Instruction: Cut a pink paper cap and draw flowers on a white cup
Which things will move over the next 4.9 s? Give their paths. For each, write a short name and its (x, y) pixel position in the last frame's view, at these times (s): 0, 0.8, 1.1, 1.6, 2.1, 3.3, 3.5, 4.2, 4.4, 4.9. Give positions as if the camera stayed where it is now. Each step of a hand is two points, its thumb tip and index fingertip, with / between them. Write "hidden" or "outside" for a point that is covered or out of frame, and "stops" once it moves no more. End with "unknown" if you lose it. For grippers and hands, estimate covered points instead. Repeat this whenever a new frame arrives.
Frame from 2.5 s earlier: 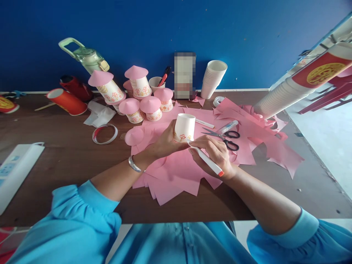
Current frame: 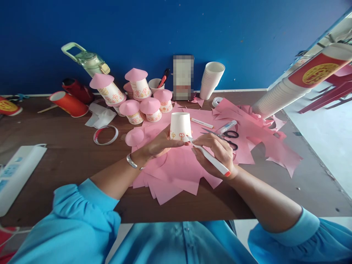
white marker with red end: (211, 158) (205, 162) (206, 161) (213, 149) (212, 158) (209, 156) (212, 156) (211, 152) (210, 156) (213, 156)
left hand: (186, 148)/(188, 139) (196, 147)/(190, 128) (195, 143)/(185, 126) (192, 139)/(180, 117) (191, 143)/(188, 128) (190, 142)/(188, 130) (189, 141)/(188, 131) (185, 141)/(189, 124) (187, 141)/(188, 122) (186, 139)/(190, 127)
right hand: (194, 146)/(192, 146) (192, 149)/(186, 147) (193, 149)/(187, 145) (199, 141)/(198, 133) (197, 145)/(193, 145) (196, 144)/(193, 145) (197, 144)/(194, 145) (196, 144)/(193, 139) (195, 148)/(192, 143) (196, 146)/(195, 143)

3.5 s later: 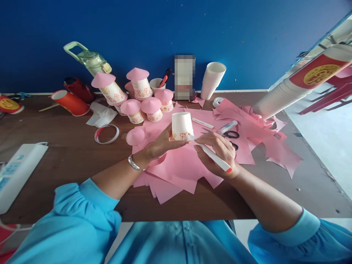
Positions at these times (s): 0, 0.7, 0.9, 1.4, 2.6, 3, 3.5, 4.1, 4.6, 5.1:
left hand: (190, 141)/(189, 131) (186, 140)/(190, 124) (188, 141)/(189, 122) (187, 139)/(190, 127) (191, 145)/(193, 136) (189, 145)/(191, 139) (182, 140)/(184, 135) (192, 142)/(190, 131) (183, 140)/(186, 133) (180, 143)/(183, 139)

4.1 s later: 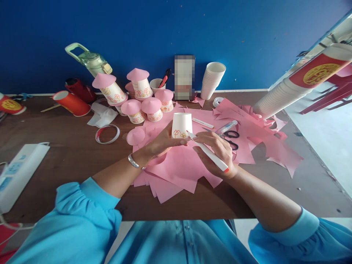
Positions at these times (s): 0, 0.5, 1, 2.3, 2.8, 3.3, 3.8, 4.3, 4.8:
left hand: (191, 141)/(190, 131) (183, 140)/(186, 133) (180, 143)/(183, 139) (181, 138)/(184, 125) (184, 139)/(184, 133) (188, 143)/(189, 132) (182, 141)/(185, 136) (186, 143)/(192, 133) (184, 136)/(189, 123)

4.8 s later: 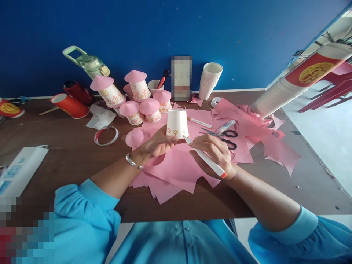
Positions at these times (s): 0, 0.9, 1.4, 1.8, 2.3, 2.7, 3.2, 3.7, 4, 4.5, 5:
white marker with red end: (207, 159) (208, 156) (207, 156) (204, 155) (203, 156) (202, 155) (206, 154) (209, 153) (204, 153) (209, 152) (204, 154)
left hand: (181, 136)/(187, 123) (174, 131)/(184, 126) (182, 140)/(185, 133) (189, 141)/(191, 128) (190, 142)/(191, 126) (191, 141)/(189, 131) (188, 140)/(189, 133) (180, 137)/(182, 129) (182, 136)/(186, 125) (181, 136)/(185, 123) (182, 139)/(185, 127)
right hand: (192, 149)/(188, 146) (194, 148)/(190, 143) (193, 148)/(189, 144) (193, 147)/(187, 143) (191, 148)/(186, 144) (190, 147)/(186, 145) (194, 145)/(189, 142) (196, 144)/(192, 140) (192, 146)/(188, 143) (195, 145)/(192, 141) (192, 147)/(186, 143)

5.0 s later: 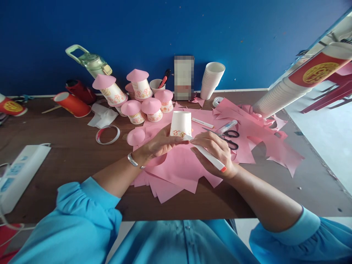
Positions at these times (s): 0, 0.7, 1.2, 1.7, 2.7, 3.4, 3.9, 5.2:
left hand: (183, 139)/(187, 127) (183, 137)/(187, 124) (181, 133)/(187, 121) (182, 135)/(187, 124) (181, 138)/(188, 123) (178, 135)/(185, 119) (176, 132)/(184, 124) (183, 140)/(183, 135)

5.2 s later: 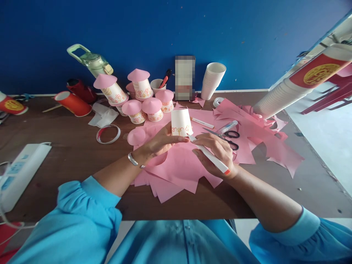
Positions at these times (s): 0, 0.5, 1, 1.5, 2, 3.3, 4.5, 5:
left hand: (184, 140)/(183, 135) (181, 140)/(178, 138) (171, 150)/(183, 144) (182, 148)/(188, 144) (164, 150)/(185, 143) (173, 146)/(187, 144) (177, 147)/(190, 143) (182, 145)/(190, 140)
right hand: (195, 148)/(191, 143) (195, 146)/(192, 145) (195, 146)/(193, 147) (195, 146)/(195, 149) stops

